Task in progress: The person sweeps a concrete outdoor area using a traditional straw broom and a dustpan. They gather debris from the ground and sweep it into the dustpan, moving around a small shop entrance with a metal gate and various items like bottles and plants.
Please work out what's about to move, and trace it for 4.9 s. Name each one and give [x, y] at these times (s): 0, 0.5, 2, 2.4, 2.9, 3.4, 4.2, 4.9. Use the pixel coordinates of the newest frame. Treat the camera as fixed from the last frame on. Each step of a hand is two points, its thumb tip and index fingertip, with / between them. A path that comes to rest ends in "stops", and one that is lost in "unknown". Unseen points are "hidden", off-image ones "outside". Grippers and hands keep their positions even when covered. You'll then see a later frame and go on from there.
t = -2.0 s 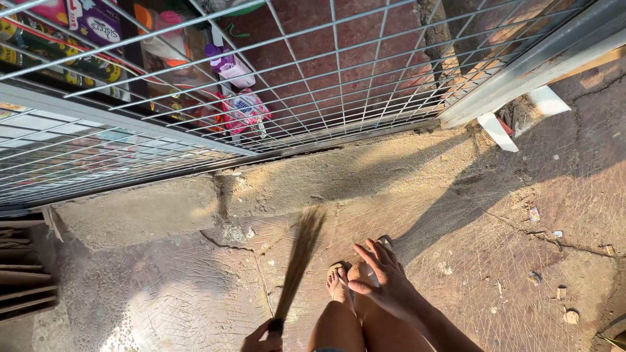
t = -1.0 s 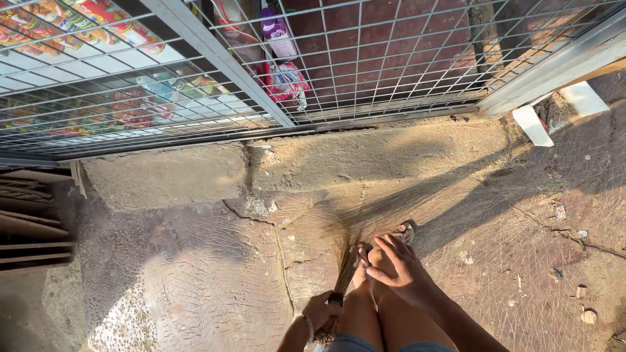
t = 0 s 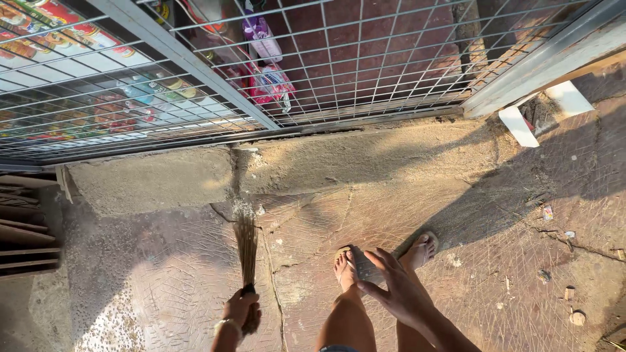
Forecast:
straw stick broom: [246, 262] [367, 252] [280, 216] [384, 225] [324, 176] [264, 194] [384, 202] [397, 250]
left hand: [259, 293]/[256, 289] [342, 316]/[336, 289] [295, 247]/[293, 248] [340, 270]/[344, 259] [329, 206]/[326, 203] [271, 216]/[270, 220] [386, 245]/[376, 233] [390, 285]/[380, 274]
right hand: [360, 286]/[369, 250] [416, 267]/[419, 236] [450, 241]/[452, 213] [409, 215]/[415, 190] [393, 211]/[400, 186] [403, 209]/[409, 182] [558, 213]/[552, 193] [527, 232]/[522, 206]

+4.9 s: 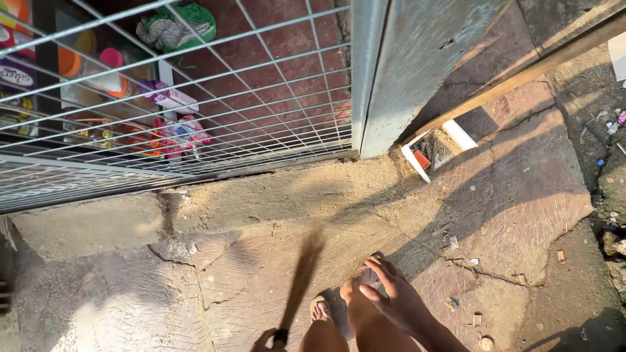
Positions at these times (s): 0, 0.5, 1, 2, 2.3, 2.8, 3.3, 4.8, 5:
straw stick broom: [298, 291] [347, 277] outside [287, 301] [225, 344] [371, 327] [229, 305] outside outside
left hand: [286, 328]/[280, 317] [352, 335]/[345, 311] outside [306, 350]/[299, 337] outside outside/[327, 351] [247, 317]/[249, 317] outside outside
right hand: [362, 287]/[368, 260] [332, 302]/[337, 271] [307, 334]/[308, 301] outside/[279, 337] outside/[302, 338] outside outside/[340, 345] outside outside

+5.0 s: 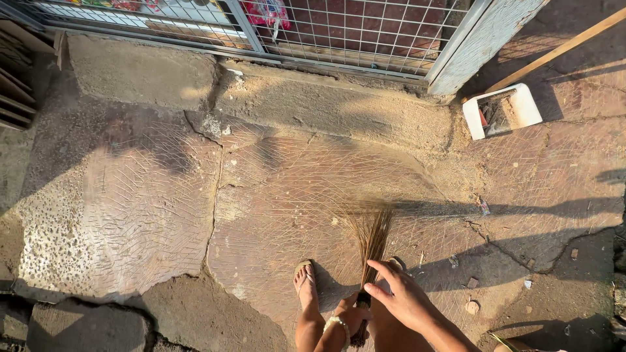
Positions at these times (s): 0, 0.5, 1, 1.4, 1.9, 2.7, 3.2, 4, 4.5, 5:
straw stick broom: [372, 262] [223, 254] [196, 241] [346, 268] [256, 210] [329, 190] [283, 161] [262, 108] [378, 152] [433, 152]
left hand: [355, 310]/[351, 298] [241, 276]/[240, 277] [199, 284]/[194, 271] [306, 292]/[309, 276] [271, 237]/[270, 237] [334, 216]/[331, 216] [277, 189]/[274, 186] [267, 136]/[264, 136] [327, 164]/[332, 161] [421, 177]/[420, 175]
right hand: [368, 288]/[369, 262] [293, 291]/[300, 268] [272, 295]/[279, 267] [281, 290]/[289, 265] [338, 263]/[344, 243] [395, 237]/[402, 218] [399, 207]/[404, 193] [385, 149]/[398, 135] [401, 133]/[415, 121] [441, 145]/[445, 136]

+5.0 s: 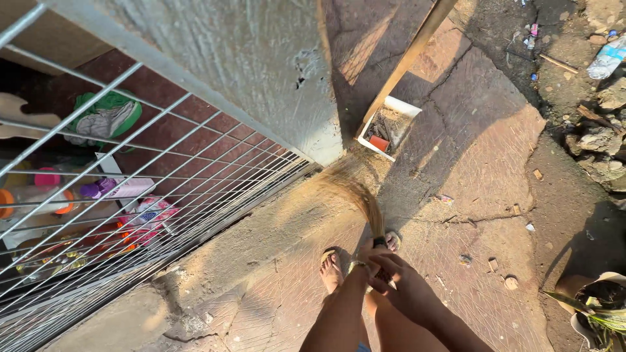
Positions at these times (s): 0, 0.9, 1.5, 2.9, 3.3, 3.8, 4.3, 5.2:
straw stick broom: [372, 217] [344, 256] [367, 240] [438, 200] [379, 253] [360, 218] outside [342, 241]
left hand: [382, 250]/[380, 244] [325, 311]/[324, 295] [350, 290]/[349, 276] [403, 217]/[401, 223] [325, 277]/[319, 281] [342, 208]/[339, 208] [235, 337]/[229, 335] [292, 256]/[288, 254]
right hand: [371, 284]/[367, 257] [410, 257]/[409, 234] [406, 261]/[405, 239] [421, 239]/[433, 229] [343, 251]/[365, 249] [290, 302]/[308, 296] outside outside

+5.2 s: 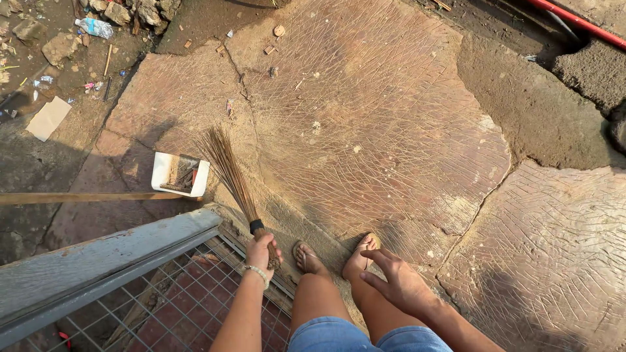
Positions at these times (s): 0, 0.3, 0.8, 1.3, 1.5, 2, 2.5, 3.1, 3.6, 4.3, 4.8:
straw stick broom: [242, 196] [413, 260] [287, 178] [380, 176] [285, 141] [392, 142] [507, 161] [373, 135] [414, 120] [466, 94] [567, 118]
left hand: [272, 236]/[271, 240] [383, 278]/[381, 274] [319, 221]/[318, 224] [354, 184]/[357, 184] [322, 171]/[320, 175] [364, 153]/[367, 155] [466, 206]/[474, 187] [373, 166]/[357, 168] [410, 153]/[399, 161] [439, 120]/[427, 127] [509, 135]/[492, 138]
right hand: [359, 277]/[360, 254] [349, 287]/[350, 265] [360, 271]/[372, 232] [400, 249]/[418, 219] [400, 231]/[411, 204] [427, 196]/[435, 175] [495, 159]/[498, 139] [530, 155]/[525, 141] [567, 147]/[562, 131] [596, 101]/[591, 89] [611, 47]/[603, 40]

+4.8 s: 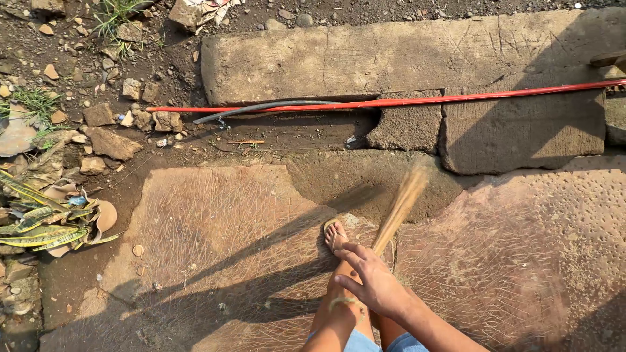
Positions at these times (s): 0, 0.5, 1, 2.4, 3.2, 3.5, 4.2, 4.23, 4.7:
straw stick broom: [389, 225] [208, 226] [491, 186] [357, 147] [351, 153] [343, 154] [264, 149] [254, 150] [300, 137]
left hand: [353, 279]/[345, 281] [241, 241]/[246, 255] [441, 195]/[449, 201] [342, 170]/[346, 174] [345, 162]/[354, 165] [363, 172]/[369, 177] [265, 171]/[271, 174] [257, 174]/[264, 177] [293, 160]/[298, 164]
right hand: [340, 280]/[339, 252] [359, 234]/[360, 213] [438, 174]/[435, 154] [394, 144]/[392, 134] [322, 141]/[325, 133] [315, 139]/[319, 131] [328, 137]/[328, 128] [329, 135]/[328, 126] [312, 134]/[311, 127]

